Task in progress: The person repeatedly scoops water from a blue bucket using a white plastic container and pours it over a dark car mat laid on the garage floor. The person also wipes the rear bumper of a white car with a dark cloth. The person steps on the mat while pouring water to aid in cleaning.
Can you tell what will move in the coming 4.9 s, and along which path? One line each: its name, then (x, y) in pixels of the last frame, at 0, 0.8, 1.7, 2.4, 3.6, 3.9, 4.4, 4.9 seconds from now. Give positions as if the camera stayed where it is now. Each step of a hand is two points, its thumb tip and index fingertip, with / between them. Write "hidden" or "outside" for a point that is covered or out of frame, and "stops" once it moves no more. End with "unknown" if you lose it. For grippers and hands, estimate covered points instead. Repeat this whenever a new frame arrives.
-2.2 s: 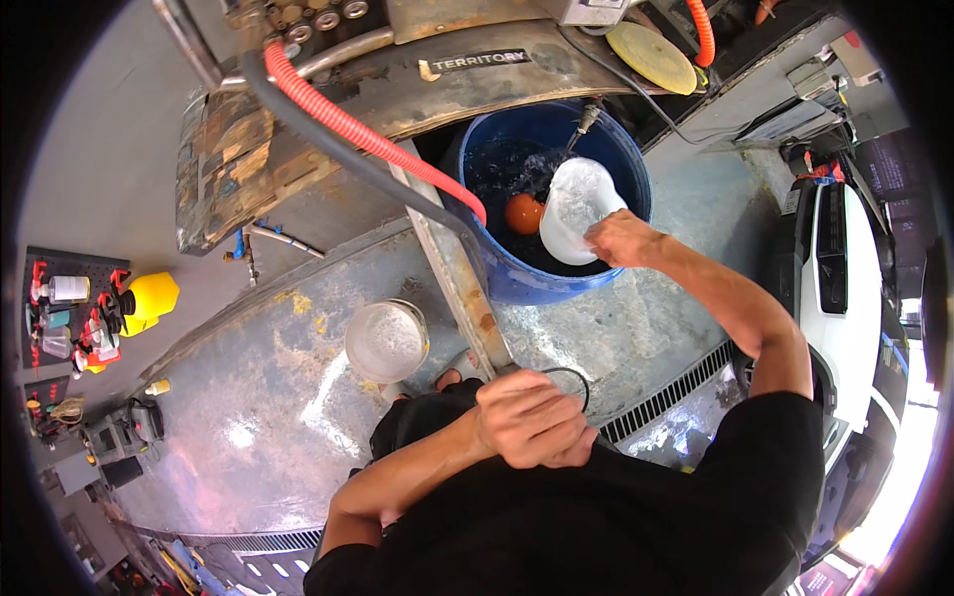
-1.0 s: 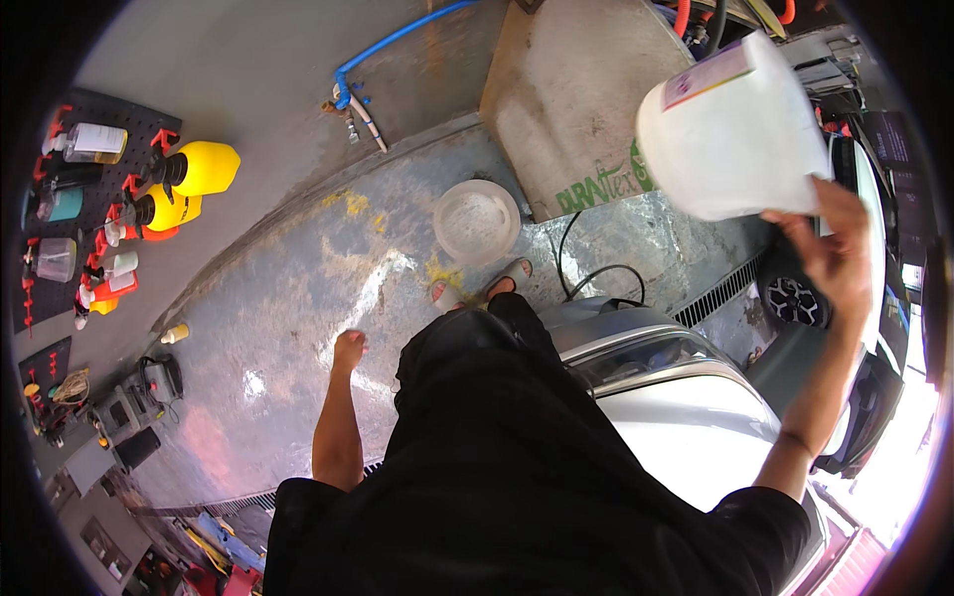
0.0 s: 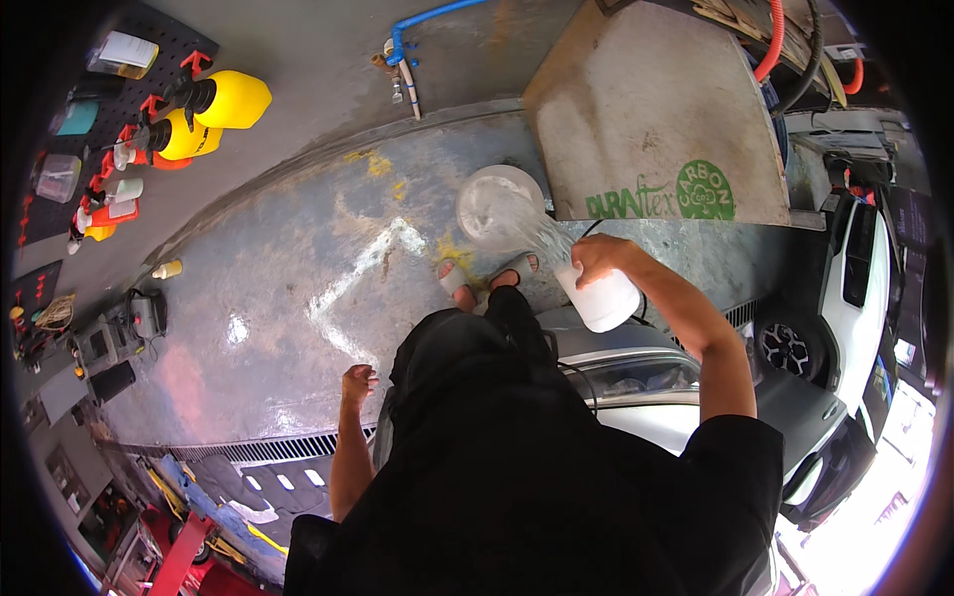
white cut plastic jug: (602, 294) (864, 210) (675, 160) hidden (837, 158) (885, 187) (704, 204) (560, 255)
left hand: (369, 366)/(370, 365) (419, 207)/(418, 201) (809, 224)/(813, 215) (812, 229)/(818, 208) (820, 238)/(820, 207) (817, 231)/(802, 185) (597, 164)/(611, 172) (406, 267)/(412, 275)
right hand: (585, 288)/(587, 270) (899, 269)/(903, 212) (682, 153)/(671, 155) (656, 153)/(660, 150) (830, 180)/(844, 183) (884, 228)/(902, 235) (715, 278)/(727, 273) (585, 273)/(578, 271)

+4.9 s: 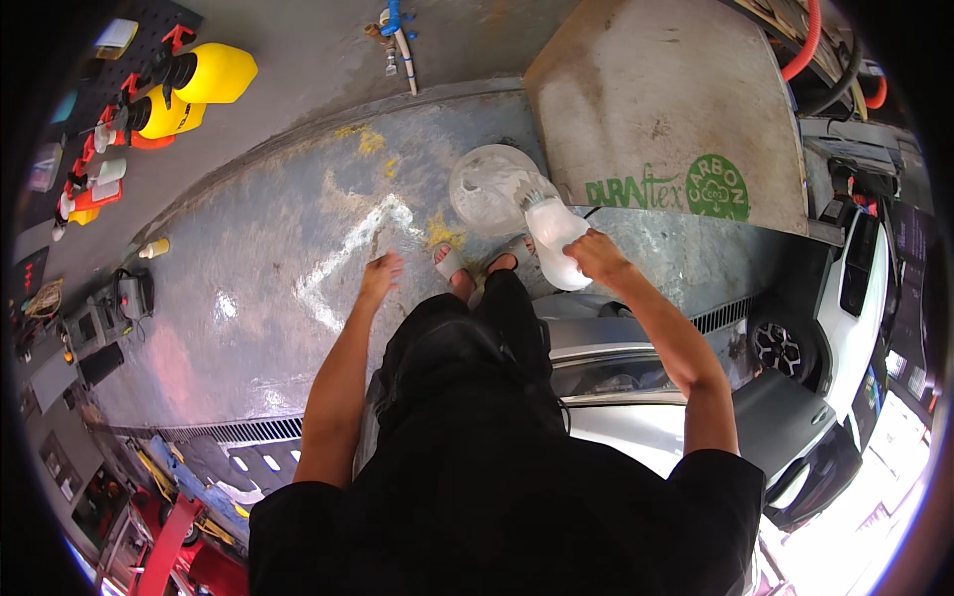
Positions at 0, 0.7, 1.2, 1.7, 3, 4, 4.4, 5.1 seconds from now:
white cut plastic jug: (558, 243) (638, 271) (866, 242) (797, 154) (692, 141) (849, 160) (908, 210) (668, 200)
left hand: (394, 249)/(400, 257) (375, 288)/(381, 295) (498, 154)/(497, 144) (838, 269)/(856, 238) (838, 271)/(833, 239) (825, 227)/(828, 204) (794, 147)/(779, 151) (524, 153)/(539, 164)
right hand: (583, 263)/(575, 261) (592, 235)/(603, 209) (904, 319)/(922, 239) (802, 148)/(809, 156) (682, 140)/(679, 138) (845, 186)/(855, 181) unknown

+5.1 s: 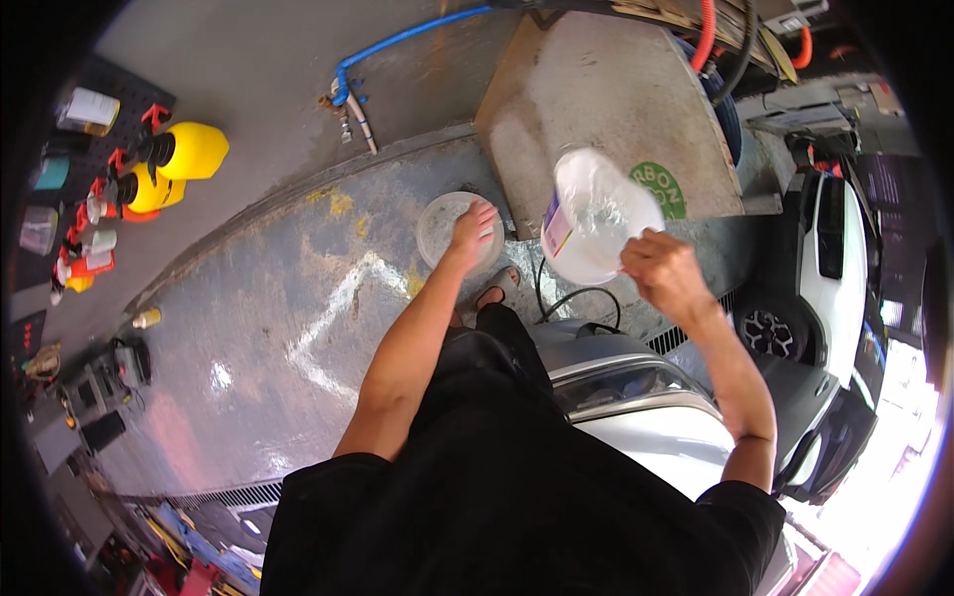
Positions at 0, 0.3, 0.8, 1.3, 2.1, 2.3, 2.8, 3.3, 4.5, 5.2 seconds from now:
white cut plastic jug: (599, 216) (534, 263) (571, 294) (599, 257) (806, 155) (720, 132) (609, 176) (642, 159) (752, 128) (825, 165)
left hand: (473, 198)/(490, 206) (367, 281)/(378, 286) (351, 350)/(361, 356) (361, 302)/(369, 308) (766, 222)/(773, 189) (779, 221)/(783, 197) (774, 202)/(757, 217) (760, 221)/(755, 232) (778, 204)/(764, 208) (707, 177)/(699, 173)
right hand: (633, 270)/(638, 270) (569, 279)/(560, 279) (566, 295)/(548, 281) (560, 218)/(557, 220) (809, 155)/(816, 156) (720, 129)/(725, 128) (618, 158)/(610, 161) (652, 145)/(649, 145) (750, 147)/(752, 139) (855, 234)/(868, 218)

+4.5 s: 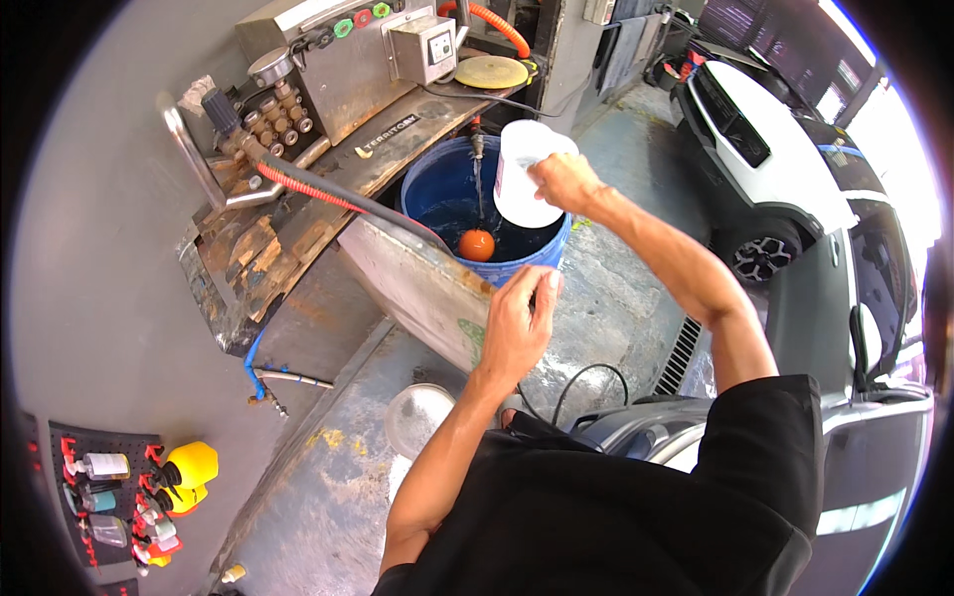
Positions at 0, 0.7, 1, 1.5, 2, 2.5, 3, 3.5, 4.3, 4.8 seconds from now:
white cut plastic jug: (531, 174) (535, 202) (474, 316) (486, 414) (526, 418) (497, 416) (517, 324) (548, 168) (508, 282) (517, 242)
left hand: (554, 275)/(553, 287) (463, 333)/(480, 309) (418, 358)/(446, 343) (398, 448)/(411, 451) (409, 548)/(420, 552) (388, 508)/(398, 509) (376, 471)/(382, 468) (503, 346)/(489, 309) (563, 298)/(533, 274) (565, 298)/(541, 269)
right hand: (543, 195)/(541, 184) (595, 272)/(600, 222) (527, 408)/(495, 399) (506, 432)/(498, 435) (502, 447)/(498, 428) (418, 453)/(429, 424) (574, 381)/(481, 300) (544, 162)/(559, 148) (510, 240)/(508, 245) (506, 247)/(505, 249)

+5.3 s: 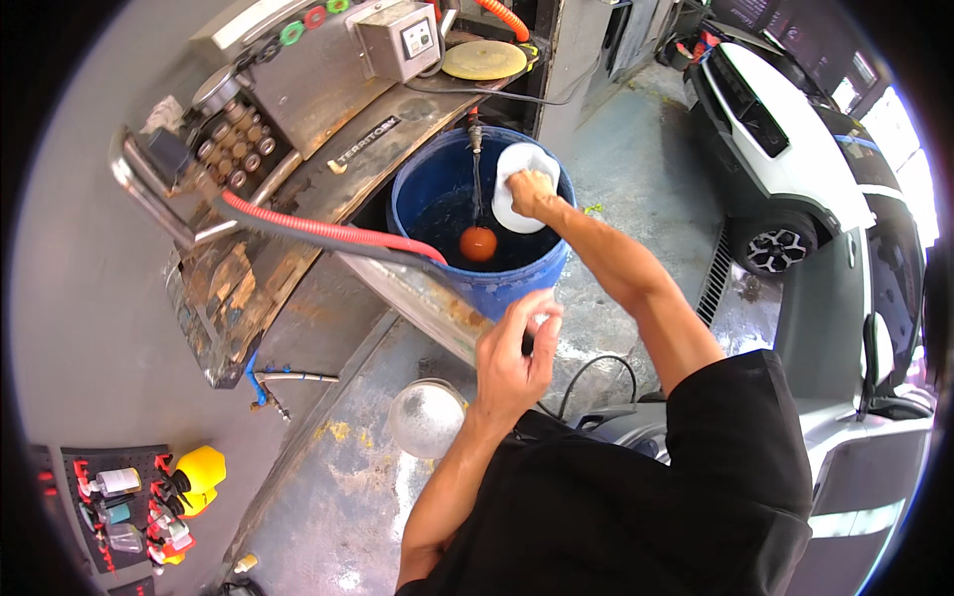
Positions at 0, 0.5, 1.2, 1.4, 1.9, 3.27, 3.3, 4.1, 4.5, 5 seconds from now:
white cut plastic jug: (523, 188) (555, 174) (463, 418) (463, 434) (492, 444) (433, 420) (433, 420) (448, 424) (432, 421) hidden
translucent white bucket: (428, 419) (428, 419) (428, 419) (428, 419) (428, 419) (428, 419) (428, 419) (426, 422) (420, 425) (357, 473)
left hand: (549, 322)/(540, 293) (456, 403)/(475, 375) (404, 403)/(438, 390) (398, 413)/(421, 404) (432, 429)/(437, 427) (414, 498)/(424, 492) (415, 504)/(425, 499) (407, 551)/(419, 547) outside outside
right hand: (521, 203)/(516, 193) (566, 214)/(565, 153) (468, 510)/(452, 513) (472, 491)/(465, 492) (489, 463)/(482, 460) (408, 380)/(415, 372) (407, 381)/(415, 373) (442, 401)/(452, 406) (412, 402)/(420, 405) (352, 454)/(354, 456)

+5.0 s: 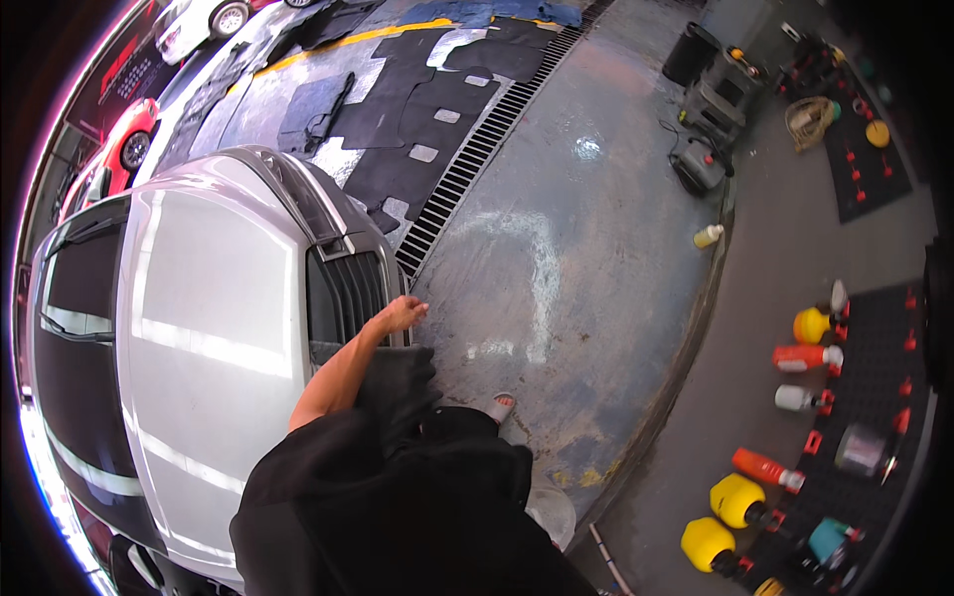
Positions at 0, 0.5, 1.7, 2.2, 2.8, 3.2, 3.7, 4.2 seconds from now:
white cut plastic jug: hidden hidden (513, 82) (429, 43) (350, 33) (335, 41) stops
translucent white bucket: (549, 517) (599, 372) (511, 76) (429, 39) (352, 30) (336, 38) stops
left hand: (428, 305)/(424, 315) (400, 215)/(397, 226) (310, 125)/(312, 134) (323, 120)/(331, 125) (359, 48)/(368, 49) outside (392, 5)/(402, 7) (339, 39)/(342, 42)
right hand: (551, 539)/(546, 546) (613, 395)/(615, 401) (522, 70)/(524, 69) (436, 32)/(437, 35) (355, 25)/(357, 26) (338, 34)/(339, 34) (353, 27)/(342, 31) (346, 40)/(345, 40)

